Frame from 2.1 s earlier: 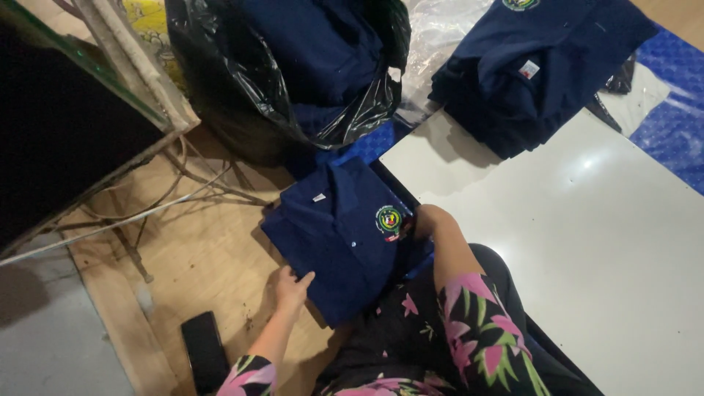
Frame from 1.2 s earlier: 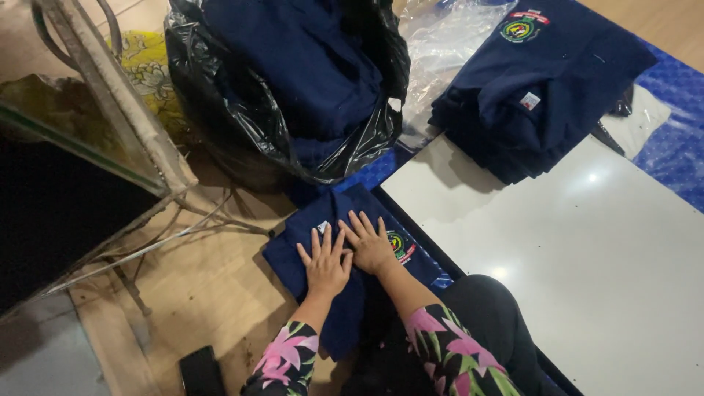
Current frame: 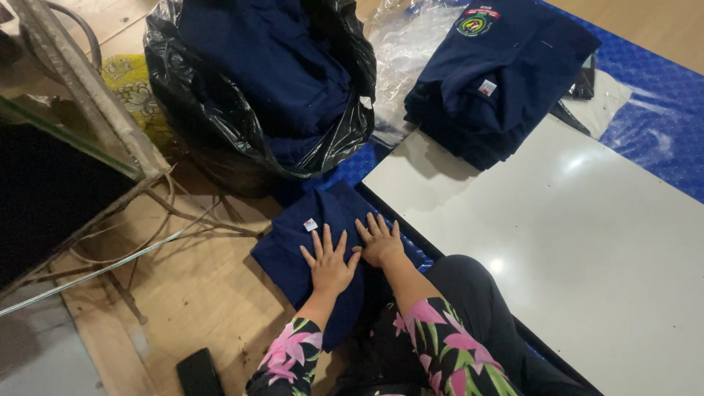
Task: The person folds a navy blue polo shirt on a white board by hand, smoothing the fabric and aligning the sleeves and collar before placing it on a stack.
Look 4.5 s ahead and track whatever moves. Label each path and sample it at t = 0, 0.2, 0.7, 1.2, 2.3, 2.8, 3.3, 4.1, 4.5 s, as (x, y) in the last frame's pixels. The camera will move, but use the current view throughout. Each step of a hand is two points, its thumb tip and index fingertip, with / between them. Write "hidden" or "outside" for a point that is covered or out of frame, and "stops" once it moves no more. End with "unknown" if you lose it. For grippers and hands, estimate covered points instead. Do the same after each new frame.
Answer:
left hand: (359, 255)/(344, 234) (360, 255)/(344, 234) (353, 255)/(344, 234) (352, 255)/(343, 233) (350, 253)/(330, 233) (326, 262)/(295, 247) stops
right hand: (354, 247)/(358, 223) (353, 247)/(358, 223) (353, 246)/(357, 222) (350, 247)/(347, 221) (348, 246)/(342, 218) (332, 247)/(326, 218) (336, 251)/(332, 222) stops

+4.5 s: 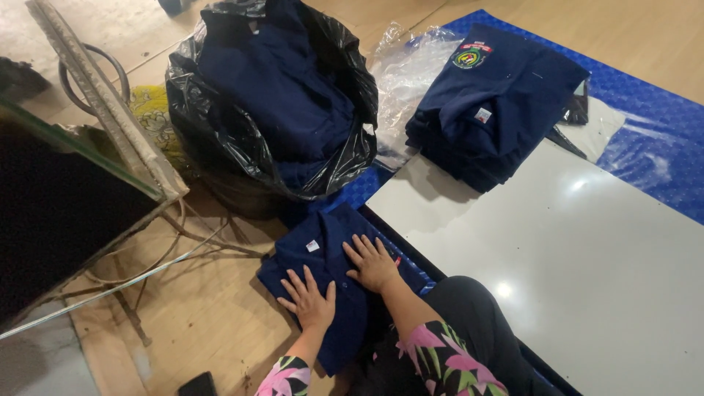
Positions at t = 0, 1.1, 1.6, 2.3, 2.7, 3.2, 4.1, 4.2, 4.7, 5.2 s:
navy polo shirt: (279, 90) (279, 90) (279, 90) (279, 90) (279, 90) (287, 95) (313, 105) (321, 107) (410, 156) (593, 282)
left hand: (332, 283)/(304, 267) (332, 282)/(304, 266) (332, 283)/(303, 267) (352, 206)/(331, 186) (312, 142)/(296, 124) (249, 124)/(244, 120) (320, 125)/(335, 127) (339, 128)/(352, 126) (518, 168)/(528, 168) (560, 350)/(578, 314)
right hand: (346, 272)/(343, 243) (347, 271)/(347, 242) (348, 272)/(348, 242) (363, 245)/(376, 213) (390, 233)/(410, 204) (392, 234)/(410, 206) (385, 231)/(410, 207) (384, 231)/(408, 207) (423, 225)/(436, 215) outside

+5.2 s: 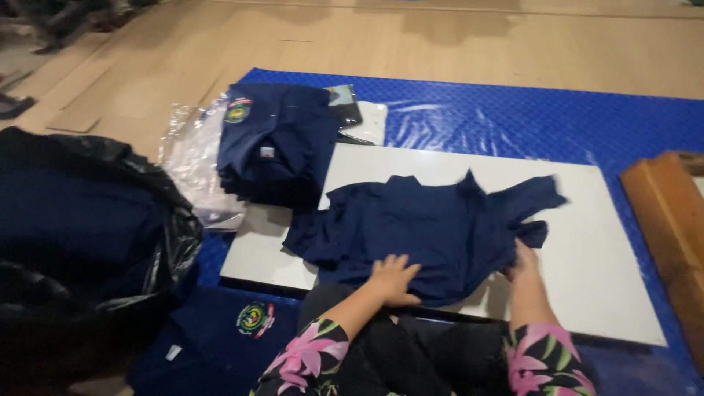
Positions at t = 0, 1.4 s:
left hand: (418, 303)/(417, 267) (377, 250)/(380, 246)

